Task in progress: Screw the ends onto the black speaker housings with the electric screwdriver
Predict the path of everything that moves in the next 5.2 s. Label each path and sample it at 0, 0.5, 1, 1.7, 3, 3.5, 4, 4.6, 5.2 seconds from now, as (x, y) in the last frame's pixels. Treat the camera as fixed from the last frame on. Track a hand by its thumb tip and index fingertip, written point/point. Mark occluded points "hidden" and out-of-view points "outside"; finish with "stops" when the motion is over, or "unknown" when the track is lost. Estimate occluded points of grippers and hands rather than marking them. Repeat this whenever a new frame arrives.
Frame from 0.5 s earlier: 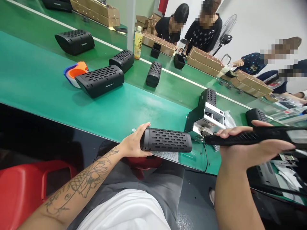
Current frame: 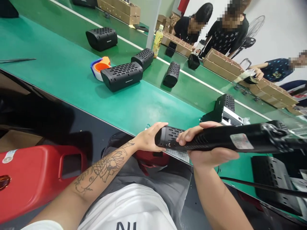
black perforated speaker housing: (174, 137) (169, 137) (174, 145) (183, 141) (185, 140) (182, 139) (181, 139) (179, 140) (182, 140)
black electric screwdriver: (228, 139) (212, 137) (303, 141) (306, 154) (303, 151) (273, 139) (256, 145) (241, 144) (274, 133)
left hand: (164, 151)/(168, 124) (165, 151)/(169, 125) (167, 169)/(161, 147) (176, 151)/(185, 130) (182, 153)/(184, 128) (181, 132)/(175, 125) (182, 133)/(174, 131) stops
right hand: (239, 156)/(202, 127) (213, 154)/(186, 134) outside/(271, 125) outside/(275, 139) outside/(270, 132) (303, 142)/(263, 131) (270, 161)/(226, 133) (240, 159)/(212, 138) (292, 128)/(267, 127)

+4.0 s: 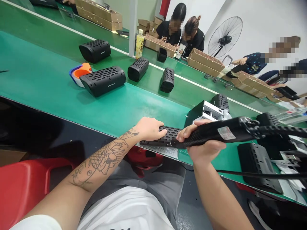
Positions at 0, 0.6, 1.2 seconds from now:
black electric screwdriver: (215, 132) (204, 133) (243, 120)
right hand: (223, 145)/(195, 125) (201, 146)/(184, 131) (255, 114)/(238, 115)

